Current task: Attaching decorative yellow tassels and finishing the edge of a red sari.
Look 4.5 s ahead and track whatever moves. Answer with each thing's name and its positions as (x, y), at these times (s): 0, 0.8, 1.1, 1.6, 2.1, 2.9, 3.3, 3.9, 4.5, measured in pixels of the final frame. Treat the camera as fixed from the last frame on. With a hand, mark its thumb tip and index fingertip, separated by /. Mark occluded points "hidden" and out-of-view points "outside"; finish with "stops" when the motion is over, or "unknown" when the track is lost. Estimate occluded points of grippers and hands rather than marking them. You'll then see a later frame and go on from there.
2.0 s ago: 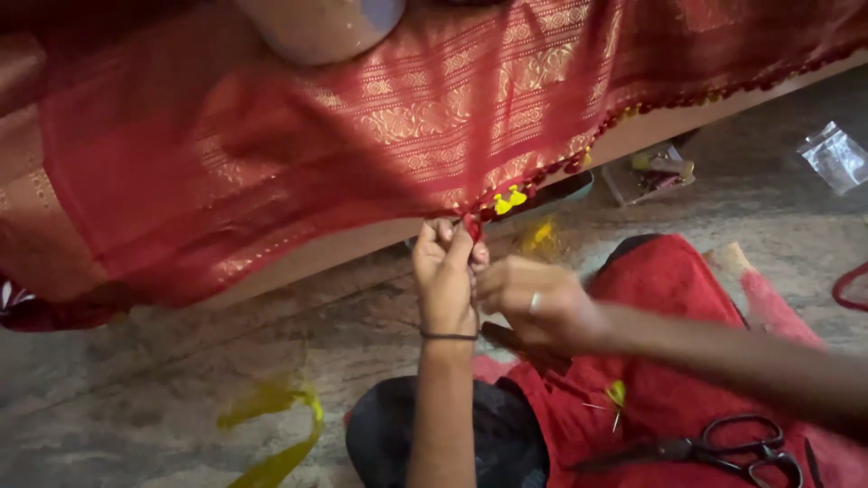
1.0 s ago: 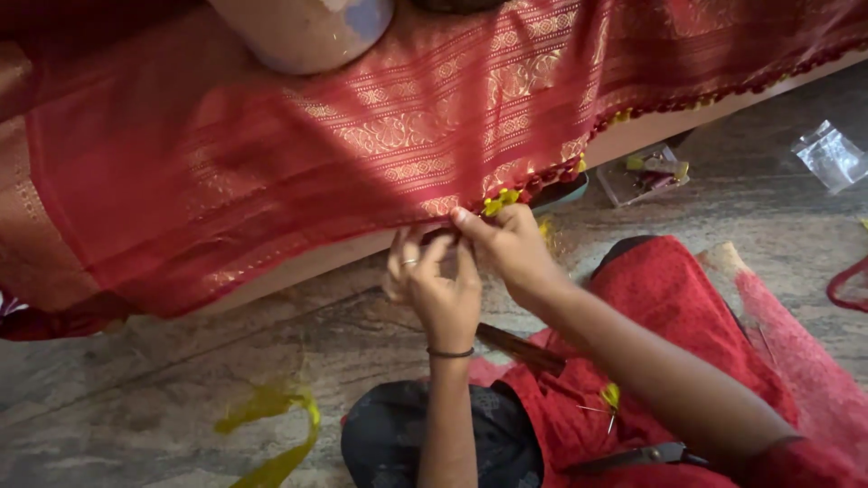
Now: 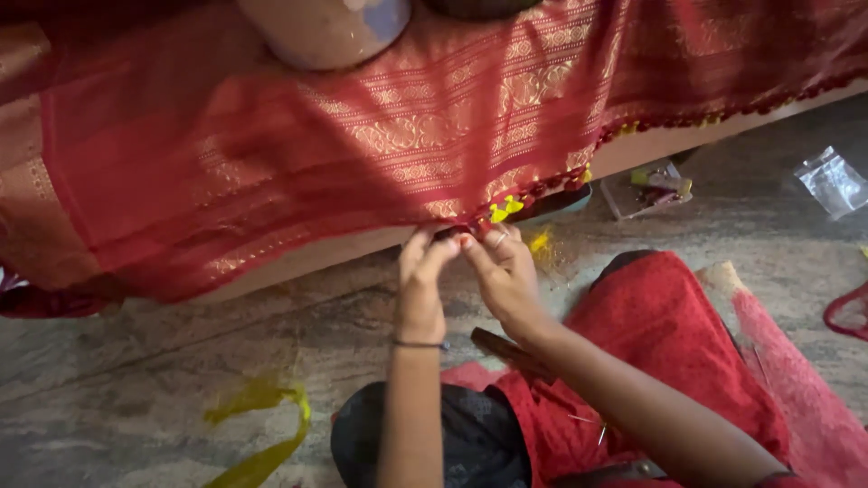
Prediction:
dark brown comb: (510, 352) (510, 352) (505, 363) (540, 249) (501, 247) (554, 292) (563, 248) (548, 353) (561, 438)
red thread tassel: (461, 233) (483, 229) (471, 238) (467, 229) (467, 230) (475, 226) (471, 227) (471, 218) (480, 235)
left hand: (454, 237)/(447, 213) (463, 229)/(473, 231) (457, 231)/(466, 230) (456, 220)/(463, 211) (455, 216)/(463, 210) (459, 216)/(469, 212) (460, 216)/(464, 211) (467, 230)/(477, 235) (465, 230)/(478, 238)
right hand: (461, 241)/(460, 245) (472, 243)/(464, 246) (481, 331)/(484, 305) (550, 266)/(534, 252) (531, 249)/(489, 231) (528, 264)/(527, 261) (509, 227)/(520, 240) (536, 351)/(529, 345) (475, 254)/(468, 244)

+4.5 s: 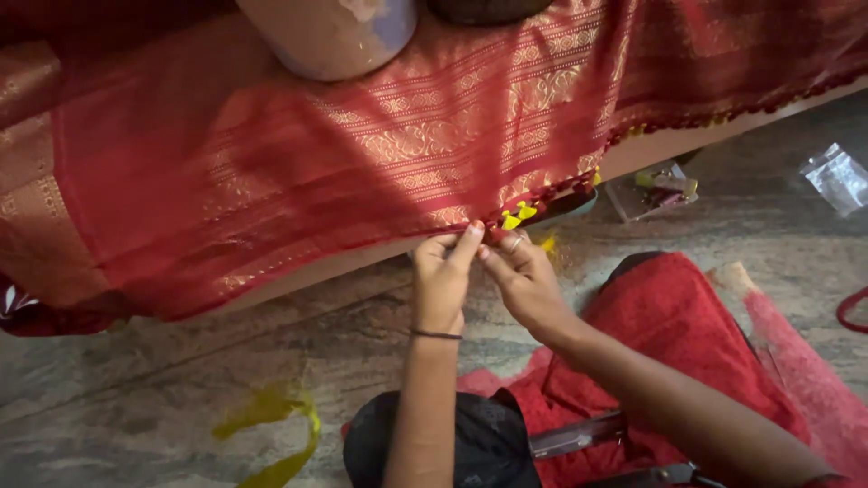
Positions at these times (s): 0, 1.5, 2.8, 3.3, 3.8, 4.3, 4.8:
gold thread: hidden hidden hidden hidden hidden (759, 394) (567, 281)
left hand: (475, 231)/(488, 238) (479, 238)/(479, 240) (479, 236)/(477, 236) (482, 234)/(480, 236) (476, 233)/(473, 233) (471, 236)/(468, 234) (474, 229)/(471, 225)
right hand: (486, 254)/(478, 244) (386, 58)/(374, 40) (454, 107)/(452, 103) unknown

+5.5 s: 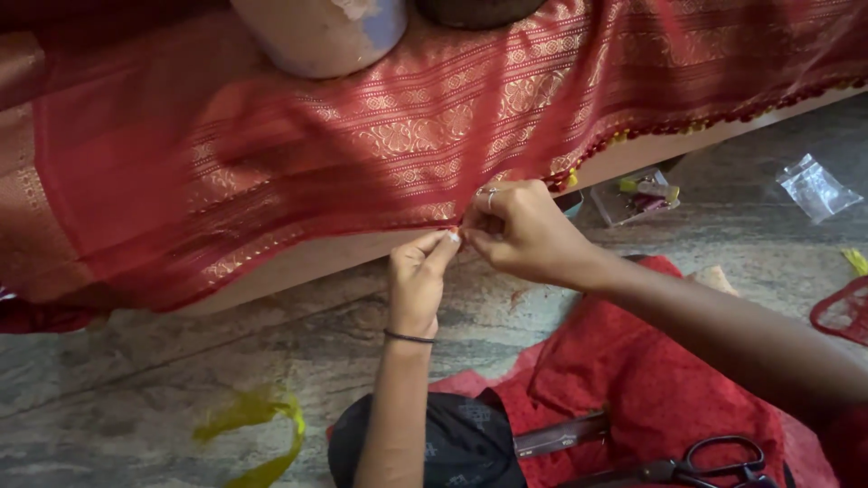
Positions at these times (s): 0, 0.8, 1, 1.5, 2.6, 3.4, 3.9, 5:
left hand: (455, 235)/(468, 235) (462, 245)/(457, 238) (459, 245)/(451, 239) (451, 237)/(460, 234) (455, 239)/(459, 233) (459, 240)/(465, 235) (461, 224)/(450, 223) (445, 244)/(442, 221)
right hand: (473, 236)/(471, 228) (423, 237)/(424, 225) (449, 245)/(440, 230) (501, 233)/(480, 222) (499, 240)/(486, 229) (472, 240)/(466, 227) (480, 237)/(467, 217) (464, 225)/(455, 230)

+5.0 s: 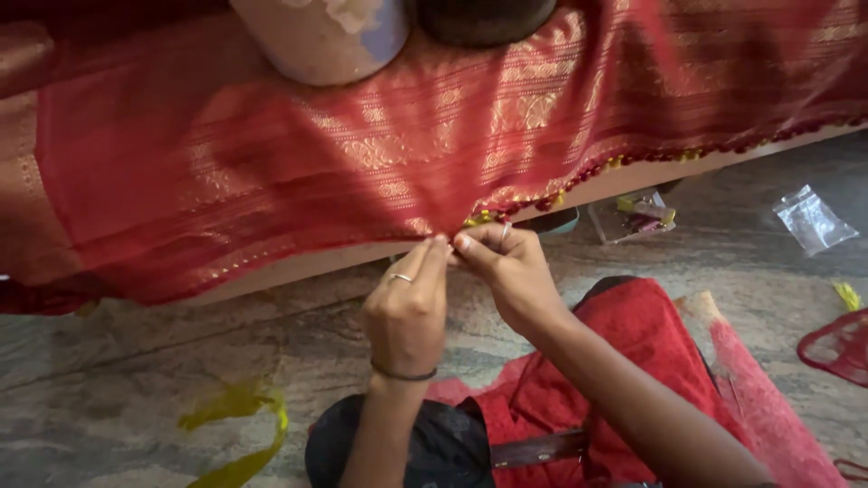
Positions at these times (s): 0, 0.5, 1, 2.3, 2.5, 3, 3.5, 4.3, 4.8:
gold thread: (452, 244) (460, 236) (453, 242) (439, 228) (438, 224) (442, 229) (444, 222) (459, 216) (465, 221)
red thread tassel: (453, 247) (460, 242) (457, 240) (441, 234) (440, 233) (444, 244) (448, 231) (458, 239) (468, 231)
left hand: (444, 256)/(443, 233) (455, 248)/(454, 240) (450, 240)/(444, 235) (429, 227)/(433, 225) (419, 216)/(414, 222) (438, 234)/(436, 224) (434, 227)/(430, 227) (420, 220)/(448, 223) (466, 223)/(452, 242)
right hand: (464, 237)/(455, 241) (469, 238)/(468, 235) (457, 251)/(459, 230) (457, 235)/(460, 232) (464, 233)/(466, 234) (452, 226)/(454, 215) (459, 223)/(456, 216) (481, 209)/(477, 206) (466, 222)/(470, 214)

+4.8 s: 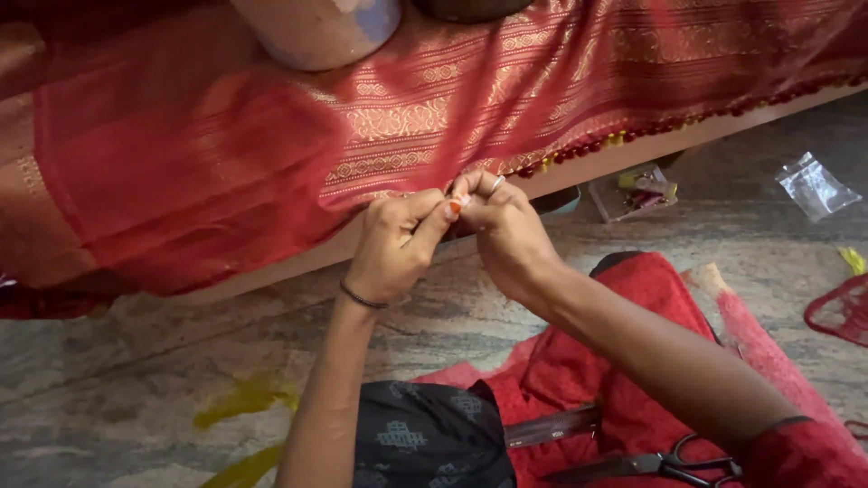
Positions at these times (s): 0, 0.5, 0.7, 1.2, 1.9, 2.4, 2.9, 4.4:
large black-handled scissors: (658, 464) (658, 464) (669, 459) (657, 390) (586, 291) (589, 287) (603, 194) (572, 189)
gold thread: (454, 201) (452, 193) (426, 198) (447, 203) (434, 220) (433, 218) hidden hidden
left hand: (455, 201)/(442, 222) (440, 213)/(441, 187) (475, 207)/(446, 207) (435, 221)/(432, 224) (428, 229)/(427, 231) (427, 227)/(427, 227) (447, 244)/(448, 232) (439, 253)/(446, 247)
right hand: (456, 202)/(459, 194) (600, 362)/(597, 357) (719, 482)/(698, 475) (698, 444)/(693, 421) (614, 340)/(636, 350) (615, 333)/(626, 339) (667, 211)/(665, 186) (652, 193)/(630, 161)

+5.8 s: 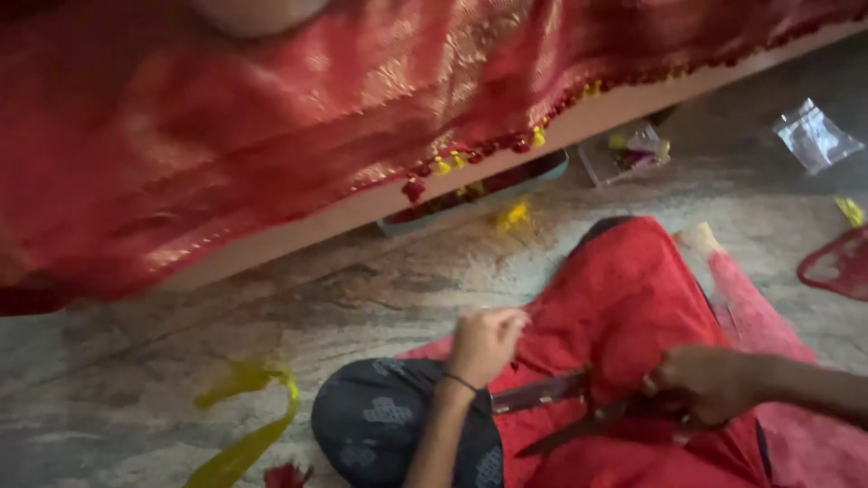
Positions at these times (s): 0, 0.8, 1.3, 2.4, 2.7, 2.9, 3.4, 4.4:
dark brown comb: (540, 393) (517, 394) (443, 203) (582, 331) (608, 330) stops
large black-handled scissors: (624, 411) (618, 435) (618, 435) (618, 435) (618, 435) (618, 435) (625, 426) (532, 185)
silver needle: (529, 312) (608, 369) hidden hidden hidden hidden hidden hidden
red thread tassel: (412, 191) (422, 200) (417, 205) (403, 215) (408, 211) (414, 203) stops
left hand: (519, 321)/(523, 322) (391, 189)/(402, 200) (405, 192)/(420, 191) (400, 209)/(400, 204) (403, 206)/(400, 202) (400, 212)/(396, 220) (414, 208)/(431, 205) (417, 215)/(434, 210)
right hand: (681, 433)/(669, 403) (551, 404)/(518, 383) (477, 214)/(442, 197) (588, 339)/(564, 336) (622, 348)/(610, 341) (681, 431)/(674, 419) (686, 438)/(668, 411) (594, 238)/(572, 182)

